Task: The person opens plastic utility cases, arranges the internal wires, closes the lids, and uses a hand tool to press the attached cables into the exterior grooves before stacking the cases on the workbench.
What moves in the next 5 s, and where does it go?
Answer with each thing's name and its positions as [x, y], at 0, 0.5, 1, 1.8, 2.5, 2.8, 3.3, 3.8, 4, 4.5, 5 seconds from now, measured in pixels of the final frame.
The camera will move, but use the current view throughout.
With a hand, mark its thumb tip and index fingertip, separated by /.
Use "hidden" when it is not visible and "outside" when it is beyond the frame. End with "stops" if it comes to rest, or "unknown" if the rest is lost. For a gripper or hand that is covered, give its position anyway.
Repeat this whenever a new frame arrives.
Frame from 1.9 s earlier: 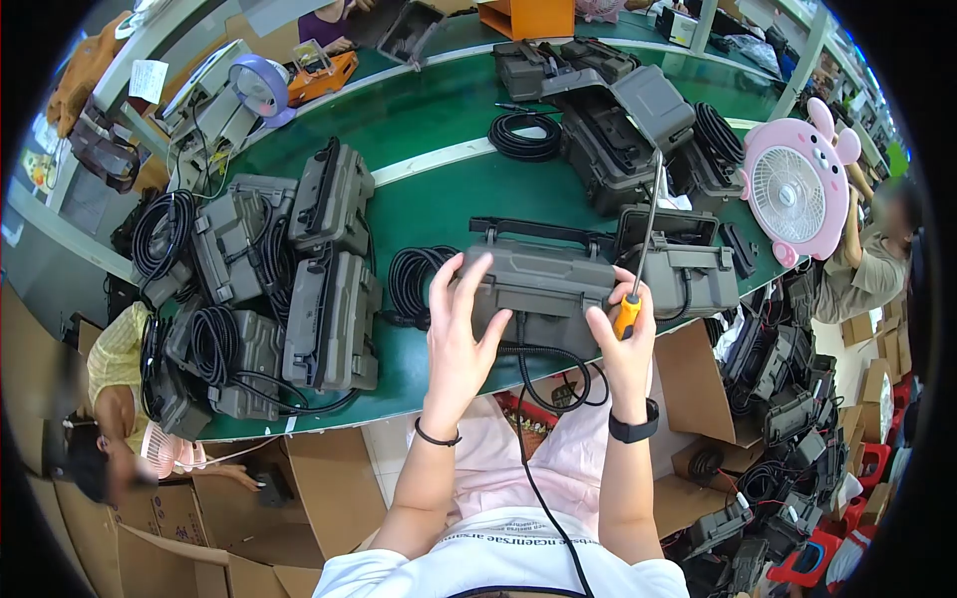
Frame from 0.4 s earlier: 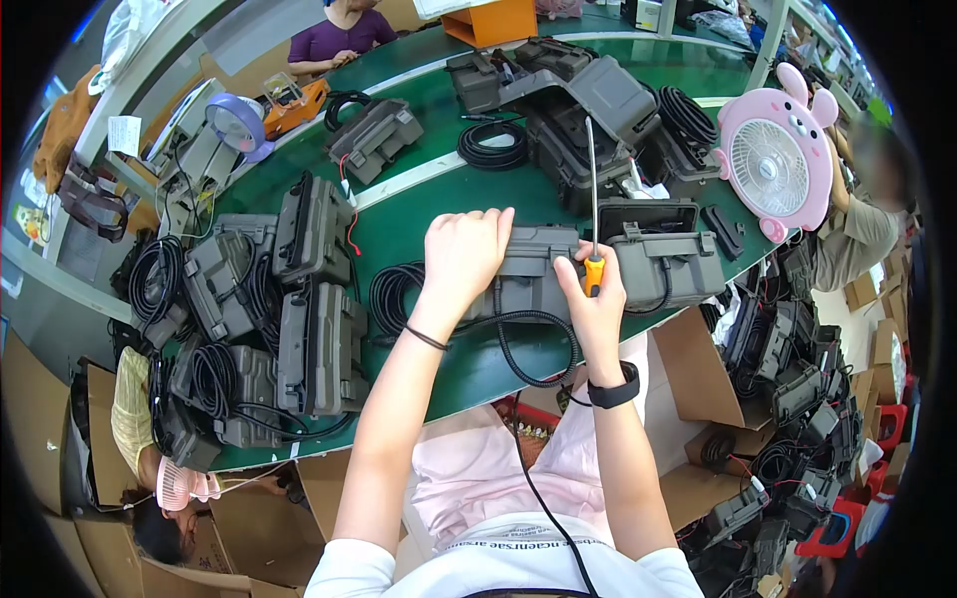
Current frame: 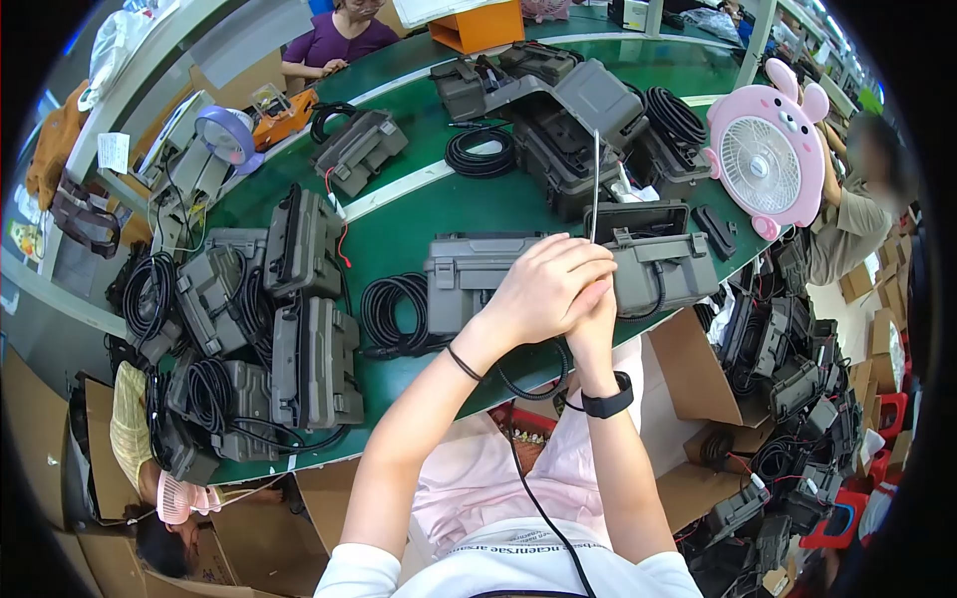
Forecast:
yellow-handled screwdriver: [595, 202] [591, 253] [605, 310] [588, 364] [547, 359] [545, 361] [533, 363] [541, 361] [564, 351] [538, 375] [532, 368]
gray plastic case with cable: [486, 281] [503, 278] [507, 275] [510, 273] [510, 274] [511, 277] [492, 274] stops
left hand: [600, 286]/[608, 264] [539, 247]/[541, 246] [508, 277]/[515, 238] [501, 253]/[499, 223] [507, 321]/[463, 238] [507, 330]/[464, 241] [478, 332]/[459, 266] [476, 334]/[473, 301] unknown
right hand: [558, 277]/[584, 248] [558, 283]/[581, 254] [589, 354]/[608, 303] [602, 402]/[605, 382] [567, 413]/[561, 398] [564, 415]/[558, 404] [552, 404]/[562, 399] [578, 388]/[576, 386] [592, 396]/[595, 393] [558, 425]/[565, 415] [558, 420]/[556, 418]

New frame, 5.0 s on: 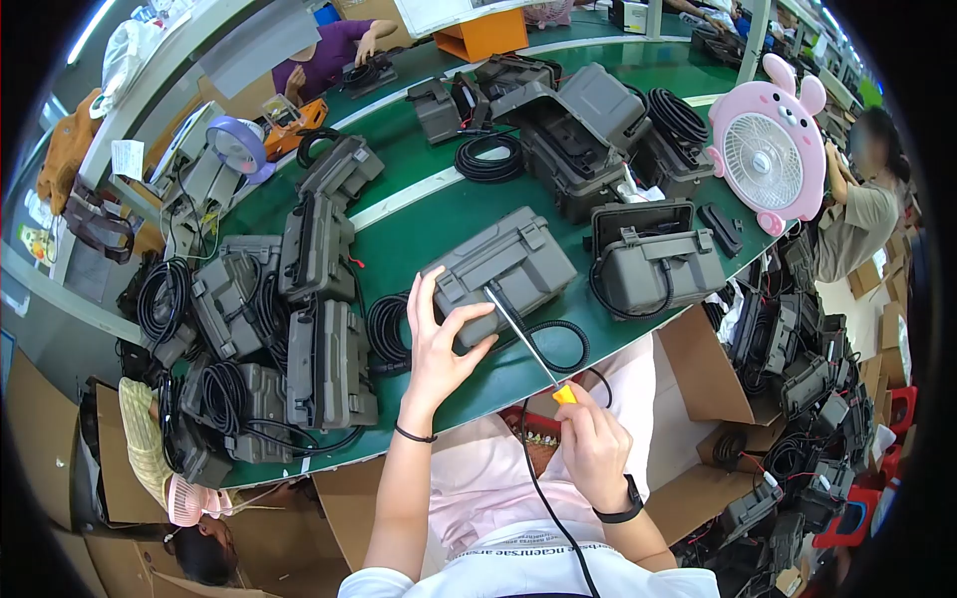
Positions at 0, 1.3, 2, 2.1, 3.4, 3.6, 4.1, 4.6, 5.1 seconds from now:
yellow-handled screwdriver: [544, 366] [547, 373] [685, 368] [689, 358] [613, 340] [602, 343] [544, 311] [519, 288] [522, 288]
gray plastic case with cable: [501, 275] [494, 275] [454, 266] [417, 264] [250, 278] stops
gray plastic case with cable: [342, 170] [342, 170] [342, 170] [342, 170] [342, 170] [342, 170] [342, 170] [342, 170] [366, 131]
left hand: [488, 340]/[485, 308] [489, 340]/[470, 287] [471, 363]/[406, 314] [447, 380]/[355, 324] [283, 343]/[241, 309] [285, 346]/[244, 315] [460, 349]/[420, 297] [362, 170]/[350, 156] [333, 109]/[341, 102]
right hand: [570, 417]/[569, 414] [561, 424]/[573, 416] [675, 403]/[674, 393] [670, 395]/[670, 389] [606, 395]/[619, 393] [597, 399]/[612, 396] [546, 362]/[548, 354] [533, 341]/[531, 325] [536, 340]/[534, 326]

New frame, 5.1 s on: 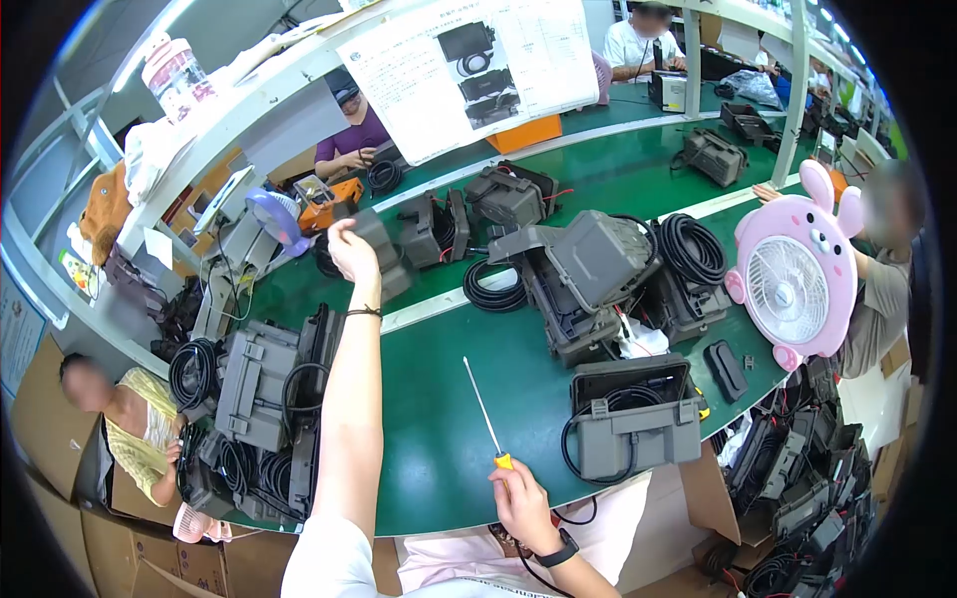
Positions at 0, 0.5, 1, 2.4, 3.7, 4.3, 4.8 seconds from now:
yellow-handled screwdriver: [493, 437] [525, 447] [557, 496] [550, 480] [565, 465] [556, 465] [560, 484]
gray plastic case with cable: [371, 257] [266, 337] [432, 473] [451, 491] [431, 490] stops
left hand: [343, 228]/[351, 221] [229, 387]/[227, 397] [493, 531]/[503, 512] [462, 537]/[447, 494] [439, 506]/[384, 475] [429, 495]/[400, 472] [430, 496]/[400, 486]
right hand: [498, 483]/[496, 474] [514, 489]/[514, 484] [531, 526]/[546, 515] [525, 529]/[546, 503] [514, 488]/[531, 490] [508, 494]/[522, 493] [493, 509]/[521, 509]

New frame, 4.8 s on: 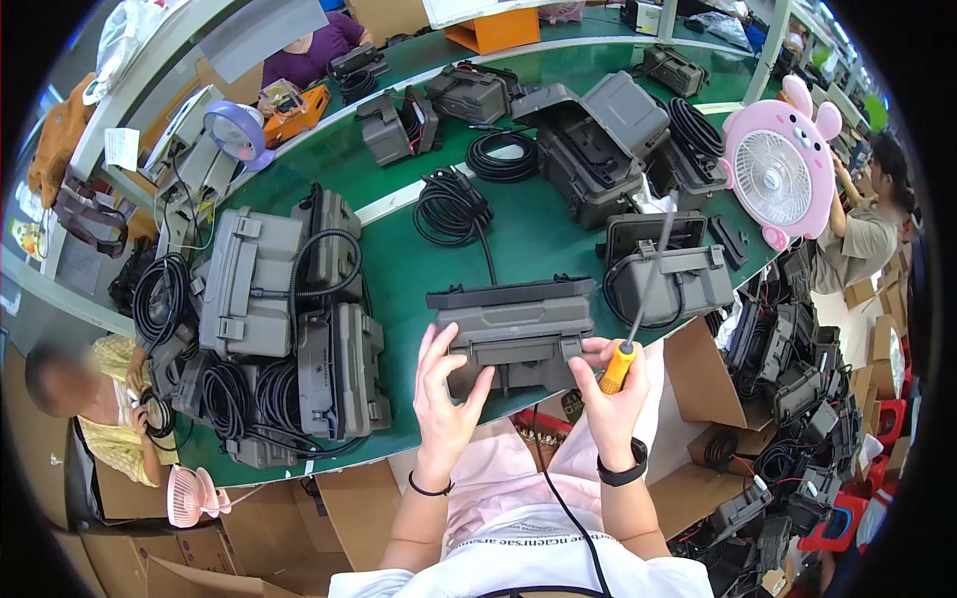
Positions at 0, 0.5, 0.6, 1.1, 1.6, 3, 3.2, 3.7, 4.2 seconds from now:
yellow-handled screwdriver: [639, 317] [656, 316] [651, 319] [643, 279] [621, 275] [613, 313] [634, 335] [610, 369] [580, 364]
gray plastic case with cable: [513, 336] [512, 336] [512, 338] [511, 341] [509, 332] [521, 294] stops
left hand: [486, 370]/[459, 357] [493, 374]/[462, 366] [494, 378]/[464, 370] [491, 377]/[461, 374] [442, 331]/[443, 338] [523, 283]/[495, 231] [527, 274]/[495, 231] [523, 282]/[495, 232] [495, 249]/[486, 235]
right hand: [570, 363]/[601, 356] [576, 362]/[608, 357] [575, 368]/[609, 361] [575, 333]/[604, 332] [563, 328]/[587, 326] [610, 357]/[618, 333] [628, 379]/[640, 352] [626, 413]/[639, 388] [607, 410]/[611, 393]

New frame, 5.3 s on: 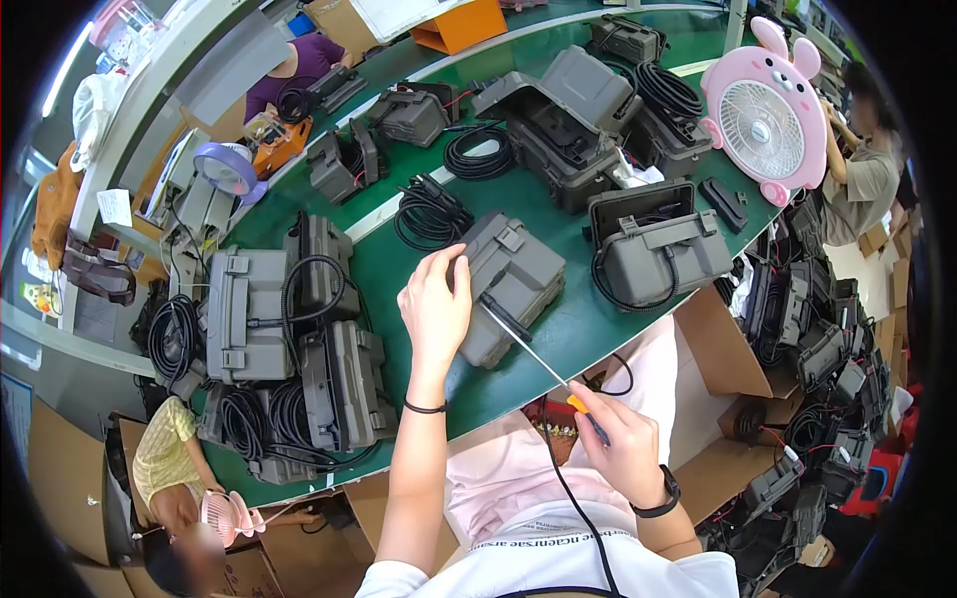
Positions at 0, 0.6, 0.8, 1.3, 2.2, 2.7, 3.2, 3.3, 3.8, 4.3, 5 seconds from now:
yellow-handled screwdriver: [553, 375] [552, 374] [549, 376] [576, 360] [557, 356] [556, 372] [605, 361] [617, 357] [648, 330] [634, 317] [556, 332]
gray plastic case with cable: [505, 287] [508, 287] [507, 286] [508, 287] [510, 288] [513, 287] [495, 287] [495, 287] [500, 317] [297, 463] [171, 437]
left hand: [462, 260]/[459, 250] [464, 262]/[461, 251] [465, 262]/[462, 250] [458, 259]/[460, 251] [460, 259]/[462, 250] [467, 259]/[469, 248] [497, 267]/[468, 201] [495, 260]/[471, 193] [503, 332]/[474, 242] [325, 524]/[219, 534] [163, 432]/[129, 430]
right hand: [582, 416]/[574, 384] [579, 413]/[573, 384] [573, 414]/[570, 381] [606, 410]/[606, 373] [591, 410]/[579, 374] [602, 407]/[567, 384] [639, 407]/[614, 382] [647, 405]/[626, 377] [640, 380]/[644, 338] [635, 374]/[634, 326] [564, 386]/[559, 346]

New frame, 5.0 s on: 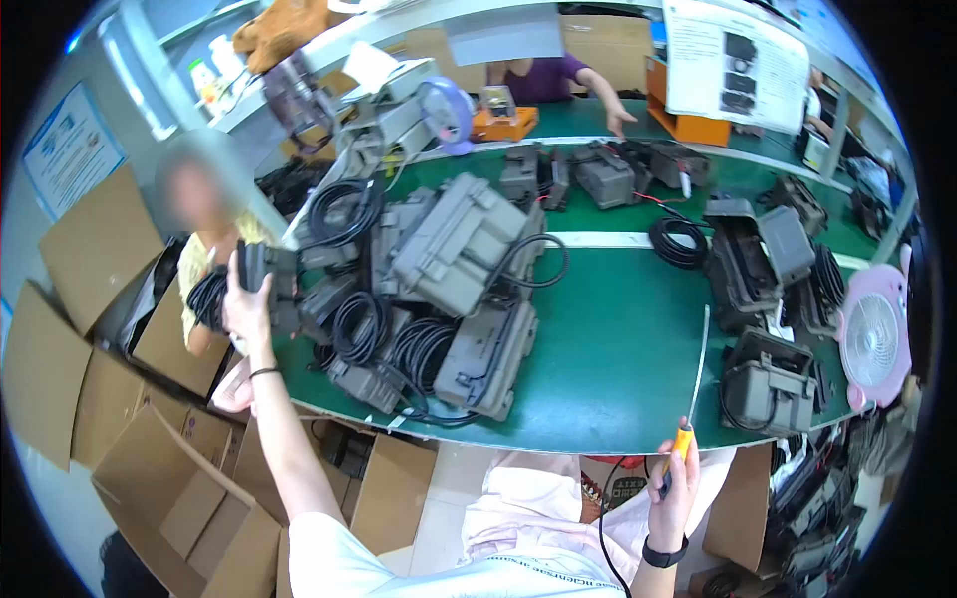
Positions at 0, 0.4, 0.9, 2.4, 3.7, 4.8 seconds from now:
yellow-handled screwdriver: [692, 407] [681, 409] [680, 373] [805, 487] [809, 511] [735, 544]
gray plastic case with red wires: [607, 173] [607, 173] [607, 173] [701, 154] [829, 499] hidden
left hand: [267, 277]/[233, 251] [251, 281]/[221, 264] [655, 343]/[659, 301] [710, 234]/[695, 201] [682, 515]/[694, 507] [634, 227]/[620, 206]
right hand: [677, 449]/[685, 419] [670, 446]/[677, 417] [672, 412]/[686, 388] [778, 478]/[790, 477] [827, 501]/[820, 503] [744, 535]/[750, 533]

